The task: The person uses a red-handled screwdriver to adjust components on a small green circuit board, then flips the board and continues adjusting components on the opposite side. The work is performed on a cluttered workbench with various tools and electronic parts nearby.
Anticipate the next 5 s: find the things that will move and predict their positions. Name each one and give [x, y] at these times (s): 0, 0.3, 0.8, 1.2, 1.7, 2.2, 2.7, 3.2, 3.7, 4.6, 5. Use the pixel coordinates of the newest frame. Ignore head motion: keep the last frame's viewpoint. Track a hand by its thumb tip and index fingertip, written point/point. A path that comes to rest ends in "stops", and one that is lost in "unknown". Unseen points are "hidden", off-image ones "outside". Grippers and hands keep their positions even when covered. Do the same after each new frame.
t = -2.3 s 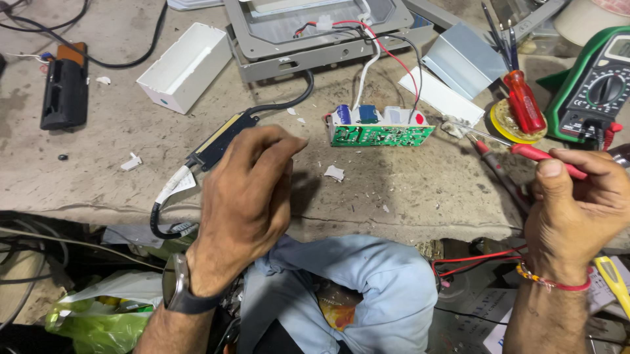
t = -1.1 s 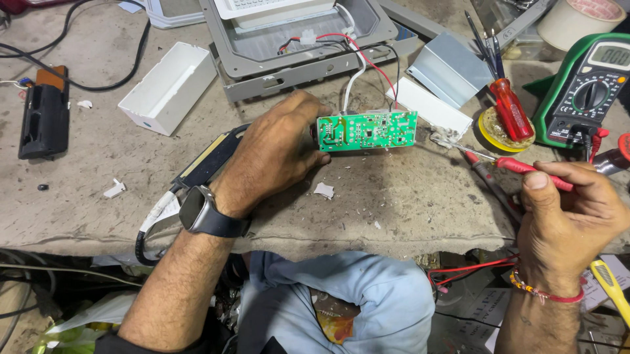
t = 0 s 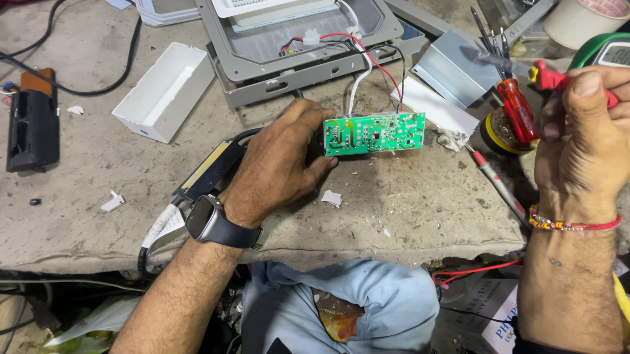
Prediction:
red-handled blade tool (screwdriver): [547, 77] [521, 101] [500, 125] [496, 124] [492, 121] [493, 119] [528, 102] [478, 172] [464, 174] [459, 174] [459, 176]
right hand: [582, 92]/[573, 108] [562, 93]/[563, 110] [532, 96]/[544, 109] [525, 94]/[540, 107] [516, 95]/[530, 104] [521, 91]/[532, 102] [553, 104]/[580, 112] [486, 188]/[513, 186] [473, 187]/[492, 188] [468, 186]/[492, 185] [468, 190]/[490, 189]

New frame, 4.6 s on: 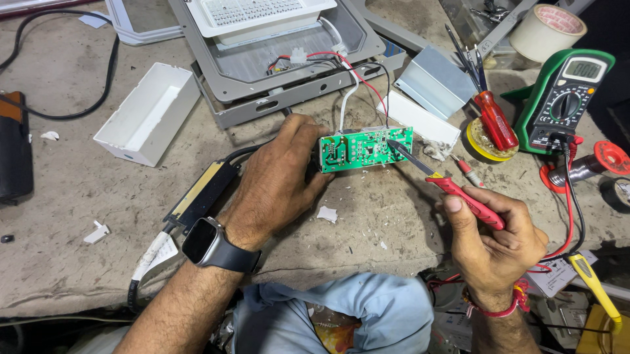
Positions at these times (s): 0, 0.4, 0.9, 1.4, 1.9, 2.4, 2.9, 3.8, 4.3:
right hand: [455, 196]/[477, 194] [455, 200]/[476, 198] [455, 199]/[473, 199] [455, 198]/[476, 199] [453, 199]/[475, 199] [457, 197]/[477, 198] [459, 197]/[479, 198] [444, 202]/[462, 200] [458, 194]/[456, 198]

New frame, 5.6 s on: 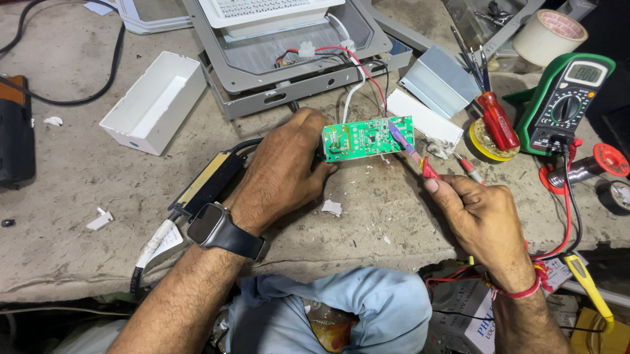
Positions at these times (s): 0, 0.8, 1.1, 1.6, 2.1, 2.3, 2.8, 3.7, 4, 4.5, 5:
red-handled blade tool (screwdriver): [428, 171] [430, 177] [432, 177] [430, 179] [442, 174] [433, 179] [427, 178] [466, 176] [455, 184] [497, 148] [483, 147]
left hand: [333, 169]/[323, 133] [331, 169]/[323, 130] [332, 169]/[319, 132] [333, 170]/[324, 129] [330, 169]/[325, 131] [331, 169]/[327, 130] [332, 169]/[329, 129] [332, 168]/[335, 128] [334, 171]/[335, 130] [334, 168]/[334, 124] [332, 165]/[335, 123]
right hand: [431, 185]/[433, 186] [433, 194]/[431, 194] [436, 194]/[433, 195] [435, 196]/[431, 201] [448, 190]/[449, 188] [436, 194]/[443, 215] [434, 193]/[433, 221] [465, 188]/[482, 175] [461, 193]/[477, 183] [532, 149]/[526, 156] [509, 140]/[509, 147]

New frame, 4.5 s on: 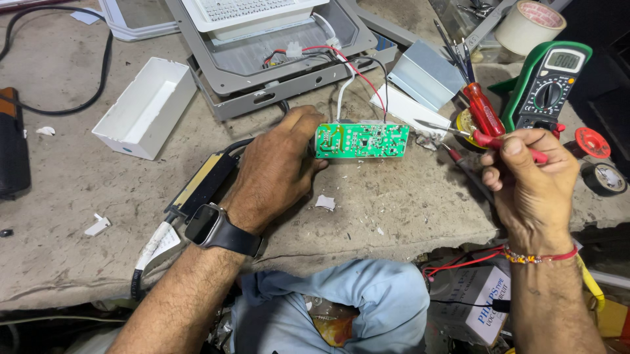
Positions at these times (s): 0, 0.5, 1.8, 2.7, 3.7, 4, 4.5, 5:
red-handled blade tool (screwdriver): [483, 139] [470, 138] [460, 129] [466, 131] [459, 128] [458, 116] [496, 136] [475, 176]
right hand: [516, 138]/[511, 145] [494, 131]/[495, 138] [477, 119]/[481, 125] [492, 118]/[495, 128] [479, 120]/[484, 123] [474, 103]/[478, 106] [526, 130]/[520, 133] [498, 174]/[494, 175]

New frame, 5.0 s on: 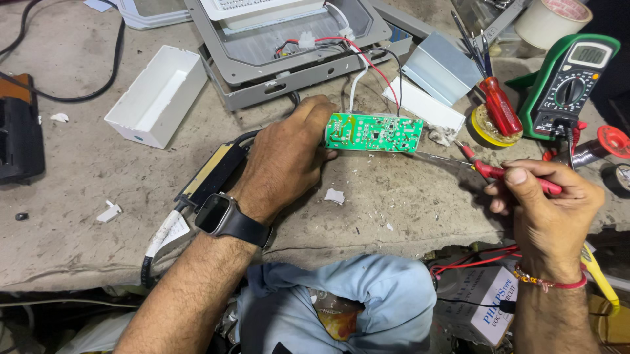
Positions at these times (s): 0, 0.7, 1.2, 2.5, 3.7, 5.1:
red-handled blade tool (screwdriver): [488, 171] [460, 178] [457, 172] [425, 174] [452, 160] [463, 154]
left hand: [333, 155]/[332, 111] [343, 162]/[338, 116] [344, 162]/[330, 123] [339, 156]/[328, 125] [332, 158]/[330, 121] [332, 156]/[329, 120]
right hand: [513, 169]/[509, 170] [467, 190]/[480, 178] [471, 179]/[479, 169] [424, 187]/[425, 171] [462, 171]/[470, 158] [475, 168]/[483, 146]

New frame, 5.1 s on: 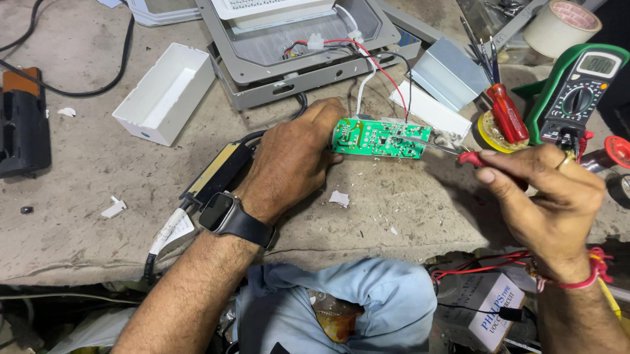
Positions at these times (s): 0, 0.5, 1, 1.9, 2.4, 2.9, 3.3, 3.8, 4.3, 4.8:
small green circuit board: [381, 139] [382, 140] [382, 139] [385, 151] [388, 163] [364, 132] [370, 127] [371, 122] stops
red-handled blade tool (screwdriver): [471, 159] [453, 168] [447, 168] [521, 154] [526, 157] [515, 158] [441, 180] [411, 166] [403, 164] [411, 159]
left hand: [340, 158]/[338, 122] [342, 160]/[339, 123] [342, 161]/[338, 127] [355, 146]/[354, 131] [364, 177]/[355, 152] [344, 161]/[338, 144] [356, 164]/[347, 123] [351, 163]/[351, 131] stops
right hand: [482, 174]/[491, 152] [464, 181]/[476, 164] [455, 178]/[465, 168] [533, 161]/[536, 161] [541, 160]/[541, 167] [527, 169]/[529, 171] [448, 197]/[463, 186] [416, 185]/[424, 169] [411, 186]/[416, 173] [416, 184]/[422, 158]

